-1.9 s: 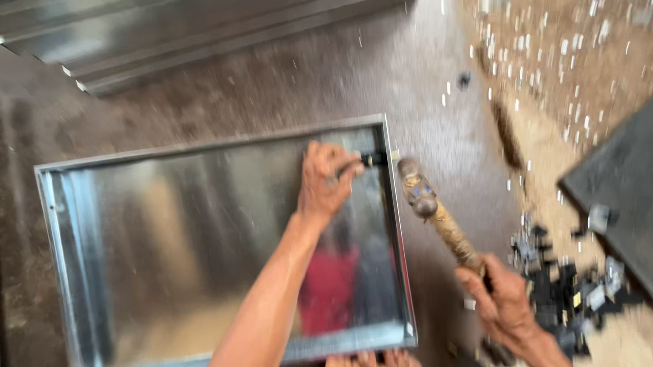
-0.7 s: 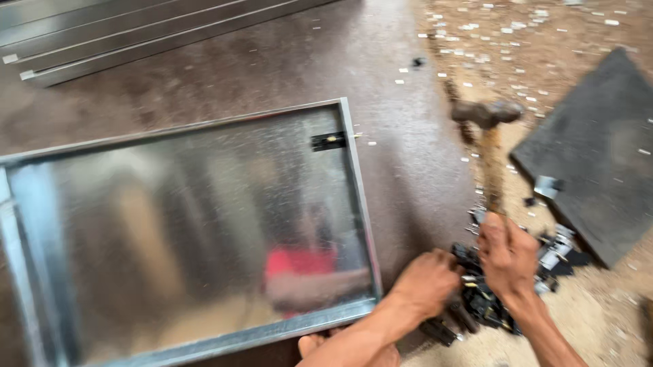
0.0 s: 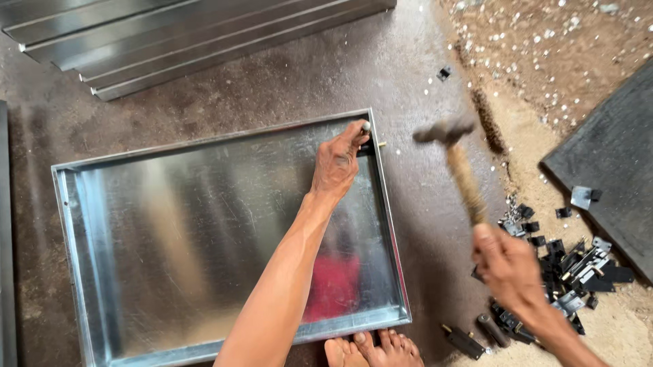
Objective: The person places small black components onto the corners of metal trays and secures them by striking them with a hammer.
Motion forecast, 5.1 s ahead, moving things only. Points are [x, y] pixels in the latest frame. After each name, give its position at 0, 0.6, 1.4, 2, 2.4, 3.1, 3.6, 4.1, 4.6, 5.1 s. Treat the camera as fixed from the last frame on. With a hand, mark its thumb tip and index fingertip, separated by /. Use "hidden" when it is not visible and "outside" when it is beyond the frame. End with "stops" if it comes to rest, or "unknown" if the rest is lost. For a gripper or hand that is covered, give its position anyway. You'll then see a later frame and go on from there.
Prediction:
shiny metal tray: [231, 242] [231, 242] [231, 242] [231, 242] [231, 242] [231, 242] [231, 242] [231, 242] [237, 269] [251, 237]
wooden-handled hammer: [466, 183] [459, 180] [560, 231] [455, 213] [478, 125] [402, 181] [554, 143] [561, 162] outside outside
black latch with brass pin: [365, 149] [365, 149] [365, 149] [365, 149] [365, 149] [365, 149] [369, 150] [373, 151] [363, 185] [382, 184]
thin steel punch rod: [364, 129] [365, 136] [477, 263] stops
short thick steel cylinder: [493, 329] [493, 329] [480, 336] [363, 121] [361, 121] [363, 132] [455, 180] stops
left hand: [362, 138]/[368, 118] [358, 146]/[366, 129] [472, 320]/[483, 314] [352, 129]/[360, 109] [354, 132]/[362, 112] [352, 136]/[363, 119] [390, 173]/[387, 159] [359, 156]/[357, 143] outside [252, 354]/outside
right hand: [486, 232]/[482, 261] [469, 213]/[467, 222] [525, 250]/[531, 276] [475, 241]/[473, 260] [503, 203]/[490, 226] [472, 211]/[470, 230] [523, 190]/[539, 179] [518, 199]/[522, 194] [482, 307]/[480, 293] [375, 181]/[374, 167]

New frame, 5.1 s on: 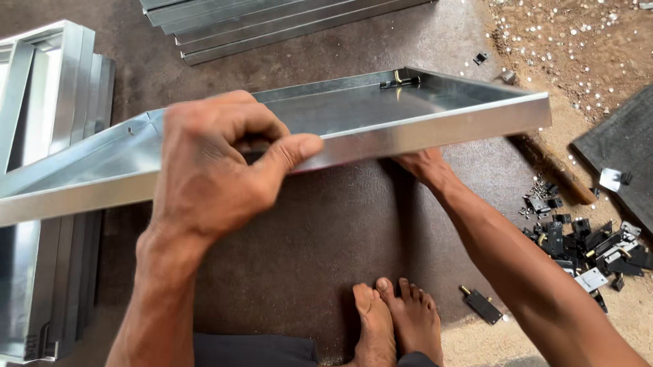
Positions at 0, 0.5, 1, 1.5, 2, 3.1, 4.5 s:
shiny metal tray: [296, 138] [283, 172] [265, 168] [273, 162] stops
wooden-handled hammer: [546, 153] [495, 101] [423, 97] [400, 124] [406, 116] [390, 111] [473, 110]
black latch with brass pin: [400, 82] [382, 93] [370, 88] [382, 95] stops
left hand: [308, 148]/[285, 160] [343, 260]/[329, 261] [348, 90]/[333, 71] [373, 101]/[355, 75] [371, 103]/[352, 79] [375, 103]/[355, 59] [383, 98]/[367, 87]
right hand: [393, 141]/[393, 128] [518, 146]/[542, 137] [463, 170]/[459, 176] [435, 188]/[436, 212] [436, 182]/[436, 201] [438, 180]/[435, 203] [499, 156]/[528, 166]

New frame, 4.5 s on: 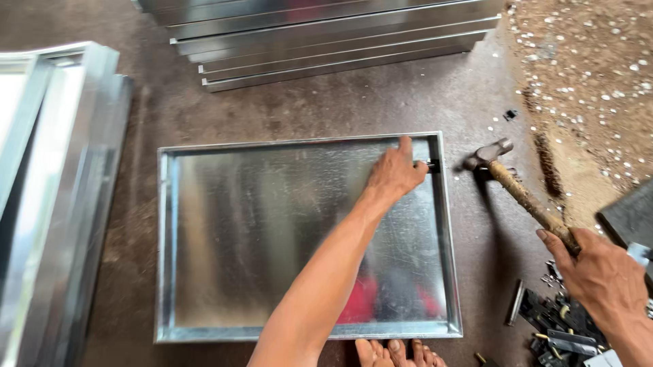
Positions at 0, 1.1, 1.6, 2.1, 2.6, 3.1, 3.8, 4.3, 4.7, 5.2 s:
shiny metal tray: [304, 238] [294, 265] [368, 215] [273, 264] [256, 240] [288, 240] stops
wooden-handled hammer: [527, 201] [549, 209] stops
black latch with brass pin: [431, 166] [436, 206] [268, 290] outside [124, 346] [162, 318] stops
black latch with brass pin: hidden hidden hidden hidden hidden [438, 341] [398, 256] [408, 256] [408, 250] [418, 252]
left hand: [420, 165]/[402, 146] [367, 343]/[351, 320] unknown
right hand: [543, 243]/[574, 257] [464, 318]/[462, 300] outside [365, 312]/[362, 310] [529, 310]/[537, 291] [491, 339]/[493, 331] [542, 270]/[542, 263] [434, 252]/[426, 239] [419, 264]/[425, 261] [516, 235]/[557, 216]

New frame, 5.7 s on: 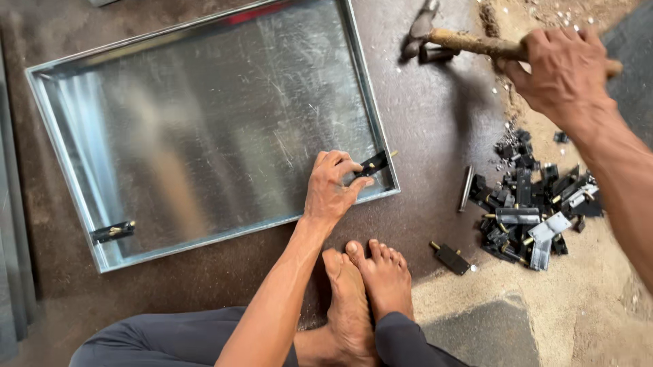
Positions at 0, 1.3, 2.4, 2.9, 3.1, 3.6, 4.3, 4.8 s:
wooden-handled hammer: [505, 49] [449, 195] [490, 212] outside [459, 210] [496, 206] [471, 219] [480, 196]
thin steel punch rod: [465, 189] [465, 189] [369, 143] [385, 154] [377, 155] [416, 162] [510, 192] [510, 192]
short thick steel cylinder: [438, 54] [438, 54] [438, 54] [438, 54] [438, 54] [438, 54] [380, 135] [382, 149]
left hand: [370, 181]/[357, 170] [361, 178]/[358, 170] [382, 152]/[380, 144] [372, 164]/[386, 148] [371, 160]/[384, 150] [395, 159]/[407, 150] [375, 137]/[384, 122] [370, 150]/[383, 137]
right hand: [504, 66]/[536, 55] [460, 237]/[460, 256] [499, 261]/[490, 278] [533, 273]/[507, 272] [479, 255]/[475, 266] [498, 251]/[498, 274] [483, 262]/[480, 272] [406, 256]/[412, 246]

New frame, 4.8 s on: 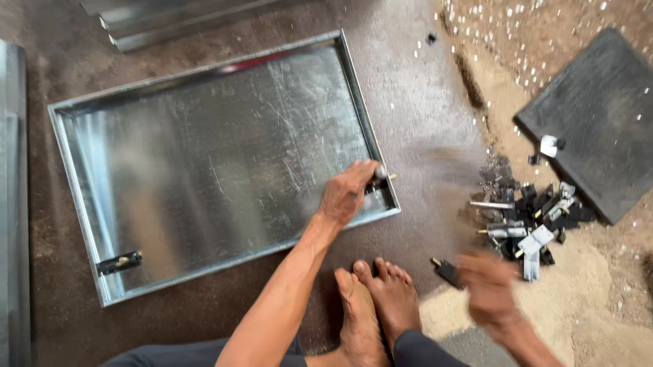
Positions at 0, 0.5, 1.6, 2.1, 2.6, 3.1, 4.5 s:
shiny metal tray: [225, 163] [225, 163] [225, 163] [229, 158] [240, 155] [245, 161] [239, 171]
wooden-handled hammer: [469, 209] [428, 221] [503, 251] [503, 251] [503, 251] [475, 243] [466, 234]
black latch with brass pin: [119, 263] [119, 263] [119, 263] [129, 256] [149, 254] [145, 255] [144, 269]
black latch with brass pin: [375, 185] [375, 185] [384, 186] [371, 181] [373, 178] [376, 187] [375, 169]
short thick steel cylinder: [379, 173] [372, 178] [419, 152] [411, 136] [410, 166] stops
left hand: [367, 176]/[378, 164] [362, 176]/[375, 165] [385, 200]/[375, 179] [369, 221]/[358, 216] [365, 190]/[359, 180] [358, 231]/[343, 217] [352, 219]/[343, 215]
right hand: [408, 274]/[412, 264] [444, 270]/[447, 280] [505, 155]/[509, 154] [407, 146]/[404, 129] [498, 145]/[498, 141] [465, 222]/[459, 215] [481, 282]/[480, 271]

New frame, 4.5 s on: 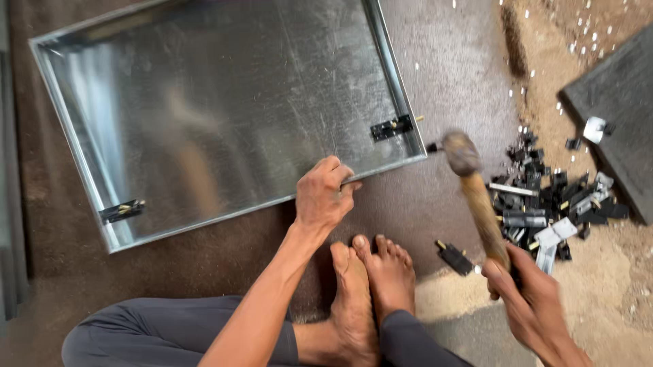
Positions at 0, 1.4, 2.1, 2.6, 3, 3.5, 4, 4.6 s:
shiny metal tray: [233, 112] [220, 91] [214, 95] [214, 95] [214, 95] [214, 95] [283, 130] outside
wooden-handled hammer: [483, 214] [429, 182] [445, 184] [422, 181] [425, 199] [413, 215] [412, 180] [410, 141]
black latch with brass pin: [121, 211] [117, 202] [107, 207] [107, 207] [107, 207] [107, 207] [131, 208] outside
black latch with brass pin: [392, 127] [384, 121] [379, 126] [379, 126] [379, 126] [379, 126] [421, 180] outside
left hand: [356, 182]/[347, 177] [358, 160]/[351, 155] [359, 120]/[355, 111] [364, 119]/[354, 107] [364, 122]/[357, 110] [358, 132]/[336, 113] [102, 172]/[105, 194] outside
right hand: [487, 266]/[486, 253] [443, 225]/[445, 247] [457, 229]/[443, 239] [435, 226]/[437, 249] [440, 238]/[441, 256] [427, 239]/[437, 219] [397, 217]/[391, 202] outside

